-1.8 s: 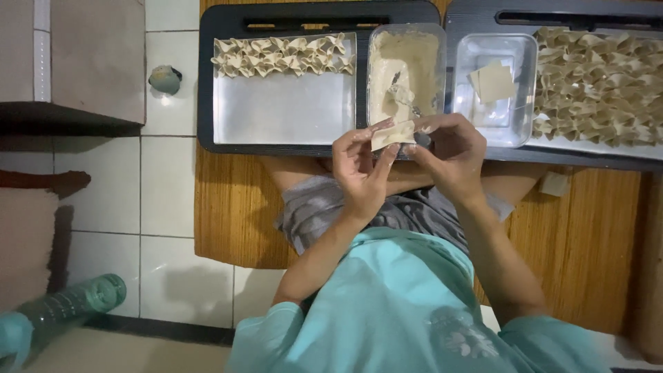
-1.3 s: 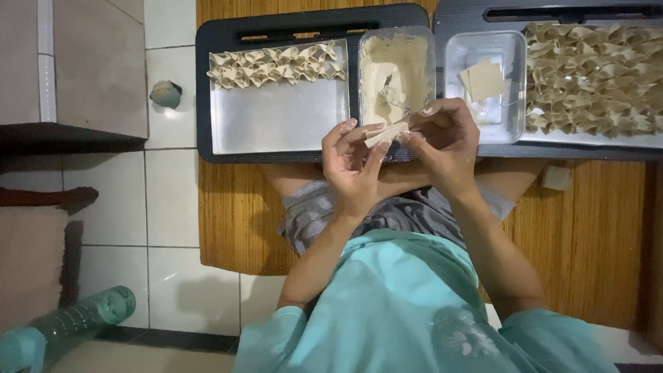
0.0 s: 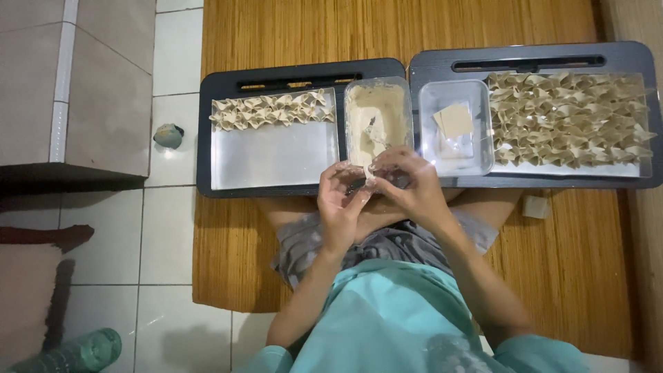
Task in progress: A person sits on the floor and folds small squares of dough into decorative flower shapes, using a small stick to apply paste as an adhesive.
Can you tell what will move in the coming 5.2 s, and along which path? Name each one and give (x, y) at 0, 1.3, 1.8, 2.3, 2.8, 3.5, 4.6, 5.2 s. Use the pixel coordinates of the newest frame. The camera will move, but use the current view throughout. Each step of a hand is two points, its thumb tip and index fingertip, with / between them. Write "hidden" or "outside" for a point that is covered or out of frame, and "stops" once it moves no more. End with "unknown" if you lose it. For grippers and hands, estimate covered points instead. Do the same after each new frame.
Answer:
pale dough wrapper: (369, 177) (371, 172) (367, 171) (365, 173) (368, 168) (366, 166) (363, 165) (372, 174)
left hand: (373, 188)/(347, 162) (356, 180)/(337, 157) (378, 189)/(349, 153) (376, 181)/(352, 162) (369, 174)/(347, 157) (368, 172)/(344, 156) (358, 171)/(329, 154) (368, 178)/(337, 155)
right hand: (370, 182)/(375, 170) (386, 172)/(392, 154) (383, 174)/(389, 158) (376, 180)/(381, 159) (378, 174)/(384, 155) (377, 168)/(382, 157) (380, 169)/(384, 158) (380, 181)/(381, 173)

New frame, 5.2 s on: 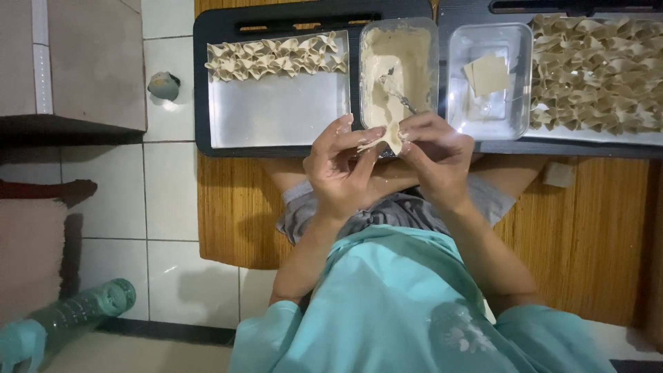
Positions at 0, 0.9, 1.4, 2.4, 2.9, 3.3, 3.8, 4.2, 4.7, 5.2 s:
pale dough wrapper: (391, 138) (395, 130) (384, 130) (371, 124) (369, 125) (377, 128) (378, 139) (379, 132) (381, 143) (382, 144)
left hand: (386, 142)/(351, 115) (391, 155)/(353, 111) (384, 135)/(358, 103) (364, 126)/(331, 104) (364, 132)/(330, 107) (355, 125)/(365, 107) (365, 138)/(374, 131) (366, 133)/(372, 125) (373, 143)/(376, 136) (375, 145)/(375, 137)
right hand: (398, 145)/(400, 137) (398, 134)/(401, 125) (389, 126)/(401, 112) (389, 132)/(390, 129) (382, 134)/(390, 123) (397, 139)/(402, 121) (406, 145)/(407, 121) (400, 137)/(403, 128) (398, 145)/(400, 134) (392, 155)/(394, 135)

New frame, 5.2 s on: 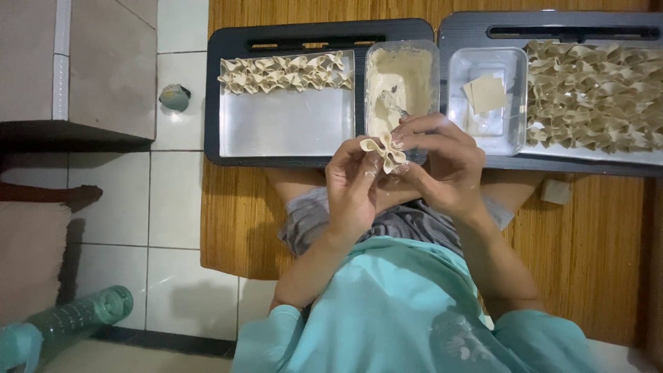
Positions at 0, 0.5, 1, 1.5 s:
pale dough wrapper: (385, 152) (389, 149) (398, 140) (406, 152)
left hand: (379, 153)/(379, 146) (386, 155)/(383, 144) (384, 160)/(387, 142) (396, 160)/(369, 142)
right hand: (395, 163)/(397, 144) (402, 150)/(406, 134) (405, 143)/(408, 135) (413, 157)/(412, 141)

